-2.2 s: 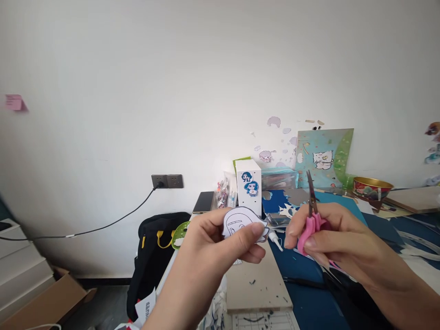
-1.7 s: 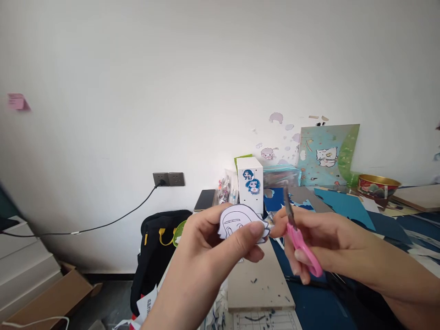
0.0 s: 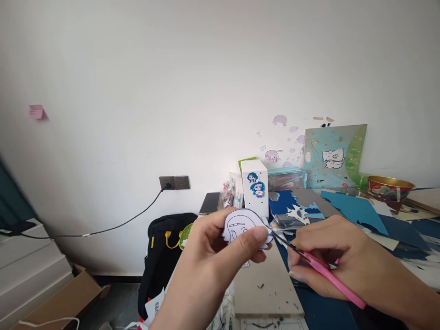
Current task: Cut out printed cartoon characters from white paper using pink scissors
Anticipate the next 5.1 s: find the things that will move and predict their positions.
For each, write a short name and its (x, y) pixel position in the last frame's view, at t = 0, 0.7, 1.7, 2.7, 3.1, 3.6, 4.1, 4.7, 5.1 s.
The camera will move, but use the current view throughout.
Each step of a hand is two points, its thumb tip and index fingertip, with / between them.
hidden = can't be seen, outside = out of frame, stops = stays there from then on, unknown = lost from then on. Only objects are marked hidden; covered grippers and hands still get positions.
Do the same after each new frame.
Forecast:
pink-handled scissors: (309, 258) (310, 253) (307, 255) (322, 233) (315, 236) (318, 261) (317, 263) (317, 261) (320, 246)
white paper cartoon head cutout: (247, 229) (249, 228) (248, 229) (273, 235) (277, 242) (277, 247) stops
left hand: (267, 227)/(265, 249) (270, 226)/(267, 245) (270, 225)/(263, 253) (289, 227)/(289, 248) (287, 228)/(289, 245) (284, 229)/(284, 243) (286, 233)/(289, 248) (285, 235)/(286, 249) (287, 234)/(283, 250)
right hand: (284, 269)/(311, 280) (289, 275)/(297, 274) (287, 271)/(308, 283) (287, 243)/(290, 242) (285, 245)/(300, 249) (305, 296)/(296, 283) (299, 283)/(284, 284) (299, 275)/(289, 281) (297, 268)/(295, 264)

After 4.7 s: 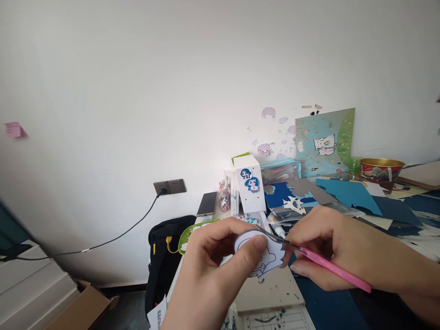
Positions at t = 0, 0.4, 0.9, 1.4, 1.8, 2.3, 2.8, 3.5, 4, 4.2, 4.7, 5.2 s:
pink-handled scissors: (309, 254) (309, 240) (303, 227) (311, 221) (313, 216) (310, 219) (294, 227) (299, 216) (303, 212) (293, 219) (295, 216) (308, 202)
white paper cartoon head cutout: (260, 252) (261, 250) (266, 246) (269, 243) (266, 242) (259, 235) (261, 240) (269, 229) (258, 226) (258, 227) (259, 236) (274, 221)
left hand: (269, 234)/(270, 249) (272, 233)/(270, 250) (277, 231)/(283, 255) (277, 236)/(277, 239) (277, 241)/(269, 225) (268, 229)/(261, 219) (268, 228)/(268, 220) (231, 197)/(228, 223) (269, 222)/(256, 225) (273, 227)/(256, 222) (273, 230)/(267, 231) (201, 185)/(208, 207)
right hand: (291, 271)/(282, 279) (287, 266)/(286, 260) (273, 247)/(295, 250) (283, 238)/(288, 242) (282, 235)/(286, 230) (284, 244)/(290, 231) (268, 242)/(281, 243) (275, 228)/(292, 236) (278, 234)/(281, 225) (289, 245)/(275, 225) (268, 239)/(285, 227) (285, 212)/(299, 214)

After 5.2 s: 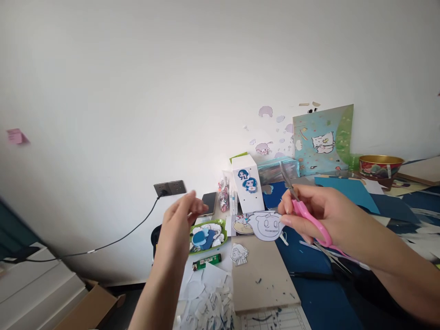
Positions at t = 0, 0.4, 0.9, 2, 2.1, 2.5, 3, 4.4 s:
pink-handled scissors: (300, 207) (321, 188) (314, 190) (281, 224) (274, 216) (273, 202) (289, 202) (292, 203)
white paper cartoon head cutout: (267, 225) (285, 204) (282, 203) (255, 245) (250, 242) (249, 225) (264, 227) (264, 231)
left hand: (196, 190)/(203, 212) (209, 192)/(204, 189) unknown
right hand: (277, 217)/(290, 219) (296, 196)/(308, 201) (294, 200)/(302, 204) (262, 238)/(274, 235) (254, 232)/(266, 227) (251, 211)/(265, 212) (265, 212)/(280, 211) (266, 214)/(282, 215)

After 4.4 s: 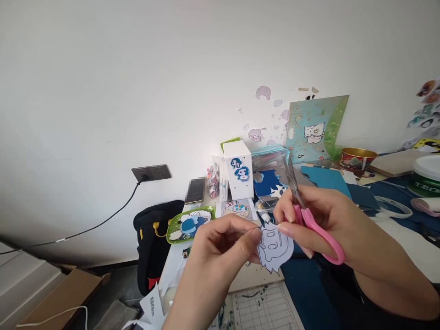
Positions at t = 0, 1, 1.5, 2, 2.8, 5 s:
pink-handled scissors: (305, 215) (299, 213) (310, 203) (296, 196) (291, 203) hidden
white paper cartoon head cutout: (274, 247) (267, 238) (237, 239) (237, 231) (221, 232) (213, 240)
left hand: (265, 227)/(266, 248) (265, 219)/(264, 223) (250, 220)/(246, 225) (246, 213)/(251, 222) (241, 215)/(243, 230) (240, 227)/(244, 246)
right hand: (275, 226)/(292, 227) (267, 223)/(286, 227) (298, 223)/(282, 199) (284, 209)/(276, 194) (275, 217)/(271, 220) unknown

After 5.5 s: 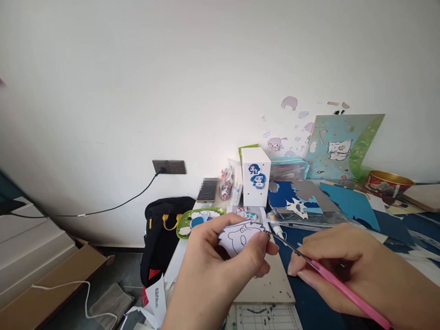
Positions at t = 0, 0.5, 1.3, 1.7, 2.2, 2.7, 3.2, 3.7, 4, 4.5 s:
pink-handled scissors: hidden (339, 260) (309, 227) (304, 233) (302, 232) (298, 242) (293, 250) (291, 258) (288, 260) (285, 264)
white paper cartoon head cutout: (242, 238) (245, 239) (267, 243) (273, 233) (269, 233) (266, 240) (259, 229) (259, 232) stops
left hand: (271, 231)/(274, 251) (272, 231)/(274, 248) (290, 259)/(277, 231) (278, 234)/(274, 241) (269, 228)/(274, 245) (274, 225)/(269, 234) (263, 213)/(261, 223) (263, 218)/(259, 226) (259, 217)/(253, 224) (261, 215)/(255, 224)

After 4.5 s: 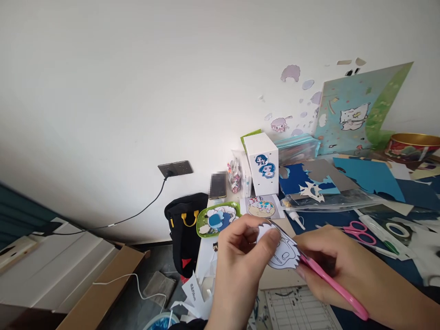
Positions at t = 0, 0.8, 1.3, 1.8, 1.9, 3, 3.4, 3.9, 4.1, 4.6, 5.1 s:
pink-handled scissors: (310, 263) (320, 236) (332, 237) (332, 240) (332, 240) (331, 268) (325, 264) (328, 252) (328, 241) (331, 234) (330, 232)
white paper cartoon head cutout: (279, 247) (287, 246) (300, 255) (299, 255) (299, 253) (289, 258) (287, 255) (289, 251) (291, 250) (300, 248) (297, 245)
left hand: (281, 227)/(275, 236) (286, 226)/(278, 237) (293, 234)/(298, 230) (303, 241)/(301, 237) (304, 240)/(303, 243) (291, 237)/(288, 247) (288, 236)/(286, 253) (292, 235)/(289, 251) (297, 233)/(289, 249) (292, 229)/(296, 231) (271, 220)/(274, 224)
right hand: (298, 272)/(316, 275) (292, 254)/(308, 252) (302, 254)/(324, 256) (303, 254)/(329, 256) (304, 255)/(327, 256) (316, 295)/(337, 280) (312, 285)/(340, 277) (308, 287)/(309, 266) (306, 269)/(311, 256) (306, 249)/(322, 253) (304, 249)/(324, 249)

